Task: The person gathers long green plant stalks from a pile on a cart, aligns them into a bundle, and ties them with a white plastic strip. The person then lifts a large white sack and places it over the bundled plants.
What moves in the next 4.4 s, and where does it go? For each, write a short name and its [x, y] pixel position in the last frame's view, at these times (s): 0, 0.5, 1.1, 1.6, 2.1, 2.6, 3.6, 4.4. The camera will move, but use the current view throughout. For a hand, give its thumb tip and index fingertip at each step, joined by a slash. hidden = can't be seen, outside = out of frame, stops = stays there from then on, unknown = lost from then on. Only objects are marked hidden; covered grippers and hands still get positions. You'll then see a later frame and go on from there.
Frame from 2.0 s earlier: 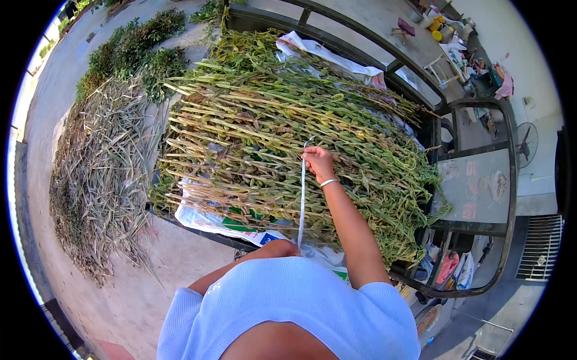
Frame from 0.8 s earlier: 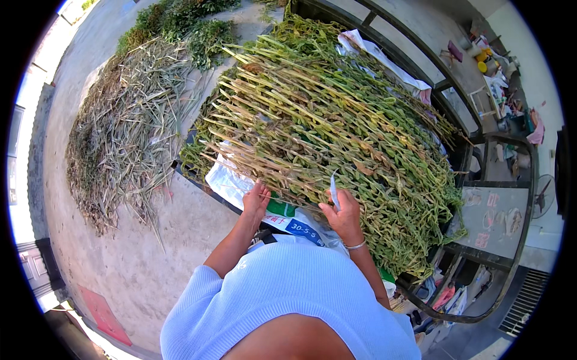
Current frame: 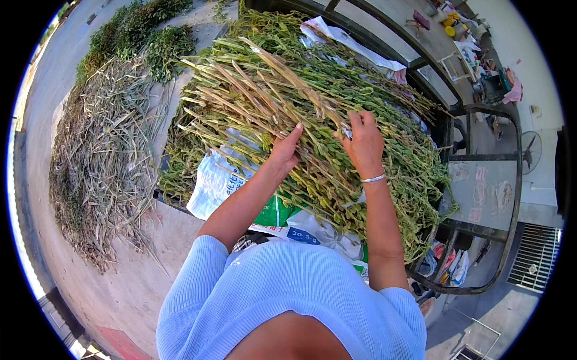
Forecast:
white plastic strip: [346, 132] [345, 223] [395, 159] [399, 176] [408, 137] [416, 189] [341, 211] [328, 226]
large bunch of green and brown stalks: [316, 135] [335, 149] [343, 121] [340, 123] [329, 101] [326, 106] stops
small bundle of green stalks: hidden [328, 194] [328, 194] [328, 194] [328, 194] [316, 182] [328, 186] [305, 189]
left hand: [300, 125]/[301, 124] [310, 100]/[313, 104] [319, 86]/[317, 94] [286, 149]/[275, 131] [269, 191]/[280, 169] [275, 173]/[291, 151] [302, 188]/[308, 176] [261, 182]/[260, 175]
right hand: [343, 133]/[353, 115] [361, 216]/[347, 216] [408, 143]/[400, 151] [411, 163]/[400, 170] [406, 125]/[398, 135] [438, 200]/[436, 194] [362, 201]/[353, 202] [334, 215]/[336, 218]

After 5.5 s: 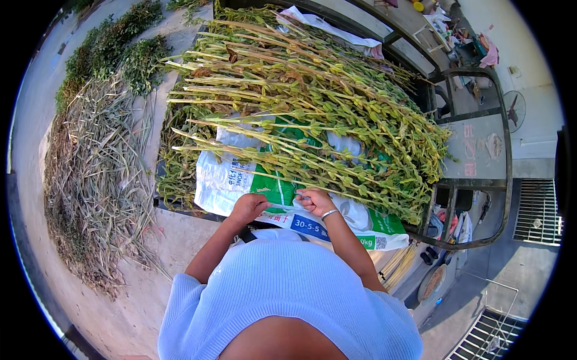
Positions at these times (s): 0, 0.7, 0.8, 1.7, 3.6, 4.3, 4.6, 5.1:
white plastic strip: [284, 206] [319, 183] [320, 187] [309, 180] [324, 176] [308, 179] stops
small bundle of green stalks: [302, 162] [316, 152] [317, 153] [317, 132] [327, 139] [326, 125] stops
single stalk with yellow-green pods: hidden hidden hidden hidden hidden [304, 139] [309, 147] [301, 160]
left hand: [269, 205]/[264, 206] [292, 189]/[287, 188] [292, 197]/[288, 195] [299, 209]/[292, 214] [276, 237]/[280, 227] [306, 178]/[307, 160] [314, 159]/[306, 140] [301, 169]/[298, 147]
right hand: [303, 192]/[297, 188] [319, 180]/[314, 176] [324, 177]/[318, 172] [313, 159]/[313, 146] [307, 163]/[308, 149] [322, 145]/[317, 139] [328, 141]/[323, 134] [310, 164]/[313, 146]

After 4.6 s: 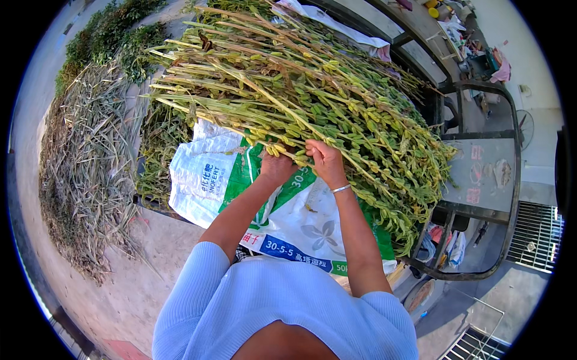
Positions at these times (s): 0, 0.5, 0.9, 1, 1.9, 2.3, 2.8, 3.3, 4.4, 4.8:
small bundle of green stalks: [311, 135] [311, 135] [311, 135] [311, 135] [311, 135] [293, 167] [285, 209] [257, 203] [265, 207] [265, 197]
single stalk with yellow-green pods: [293, 154] [281, 169] [271, 186] [272, 189] [262, 196] [262, 196] [262, 196] [262, 196] hidden hidden
left hand: [299, 166]/[293, 144] [282, 178]/[281, 153] [272, 210]/[272, 187] [266, 213]/[264, 195] [226, 143]/[228, 147] [247, 149]/[254, 151] [167, 154]/[181, 155] [169, 163]/[174, 164] [239, 193]/[234, 184] [213, 187]/[208, 180]
right hand: [314, 149]/[308, 141] [290, 175]/[296, 155] [304, 201]/[300, 194] [304, 204]/[300, 196] [308, 195]/[311, 185] [316, 185]/[318, 176] [320, 180]/[325, 166] [325, 179]/[326, 173] [319, 210]/[323, 183] [328, 192]/[331, 174]

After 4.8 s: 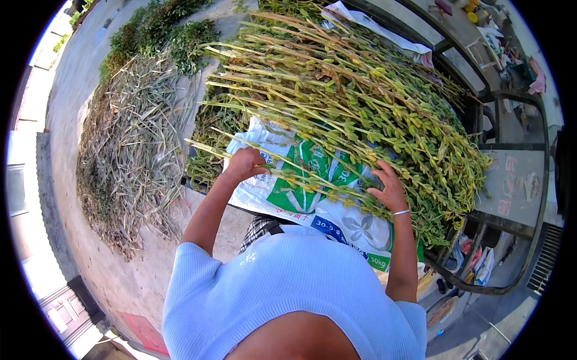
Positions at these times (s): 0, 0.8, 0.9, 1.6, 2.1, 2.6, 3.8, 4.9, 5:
small bundle of green stalks: [317, 183] [327, 178] [326, 179] [330, 179] [328, 184] stops
left hand: [265, 174]/[261, 166] [300, 155]/[304, 142] [298, 162]/[301, 150] [308, 155]/[311, 145] [310, 179]/[317, 172] [311, 186]/[318, 180] [313, 194]/[323, 175] [314, 186]/[324, 174] [315, 181]/[324, 168]
right hand: [370, 190]/[374, 173] [376, 180]/[379, 176] [374, 188]/[378, 183] [377, 190]/[377, 183] [359, 198]/[359, 195] [342, 185]/[345, 184] [347, 175]/[352, 167] [331, 182]/[330, 172] [331, 183]/[330, 171]

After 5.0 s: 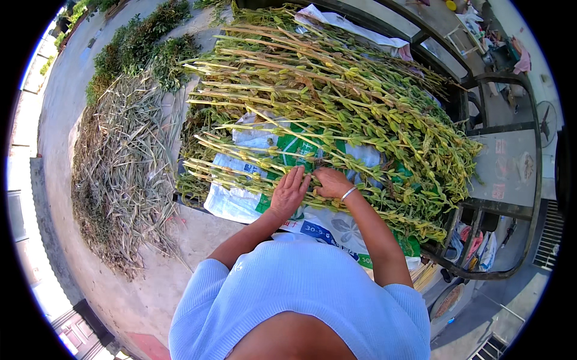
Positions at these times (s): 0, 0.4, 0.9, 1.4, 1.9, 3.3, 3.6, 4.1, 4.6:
single long green stalk: hidden hidden hidden hidden [319, 169] [302, 166] [290, 178] [302, 187] [312, 185]
left hand: [301, 189]/[308, 175] [303, 190]/[308, 174] [305, 190]/[308, 176] [304, 191]/[308, 176] [300, 199]/[303, 186] [288, 157]/[283, 154] [279, 181]/[274, 179] [261, 181]/[264, 174] [281, 184]/[282, 166]
right hand: [318, 188]/[316, 177] [336, 155]/[337, 137] [323, 173]/[329, 165] [318, 172]/[322, 162] [296, 188]/[302, 177] [351, 165]/[366, 147] [338, 165]/[340, 148] [367, 201]/[373, 198] [360, 156]/[370, 143]

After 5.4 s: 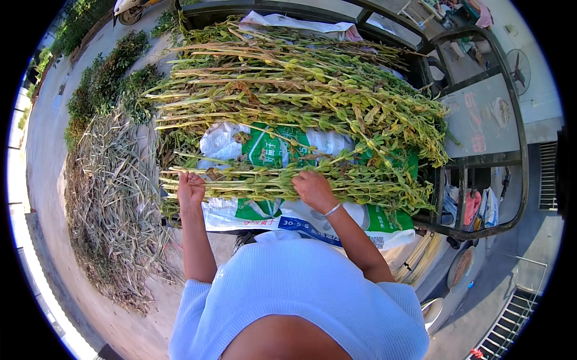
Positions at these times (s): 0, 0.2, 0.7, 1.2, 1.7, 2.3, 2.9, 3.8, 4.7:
white plastic strip: [284, 155] [284, 155] [284, 155] [284, 155] [284, 155] [284, 155] [276, 141] [279, 157] [275, 150]
single thin pale stalk: [311, 149] [311, 149] [311, 149] [291, 146] [259, 152] [269, 164] hidden hidden hidden
left hand: [178, 171]/[187, 173] [186, 176]/[179, 181] [267, 202]/[268, 172] [267, 202]/[268, 172] [232, 153]/[242, 152] [221, 166]/[197, 166] [276, 205]/[276, 175] [266, 218]/[267, 209] [260, 223]/[257, 211]
right hand: [296, 192]/[297, 183] [300, 187]/[301, 176] [333, 182]/[344, 176] [295, 155]/[299, 150] [274, 165]/[276, 159] [301, 171]/[307, 170] [277, 155]/[283, 152] [279, 149]/[285, 149] [318, 108]/[326, 91]

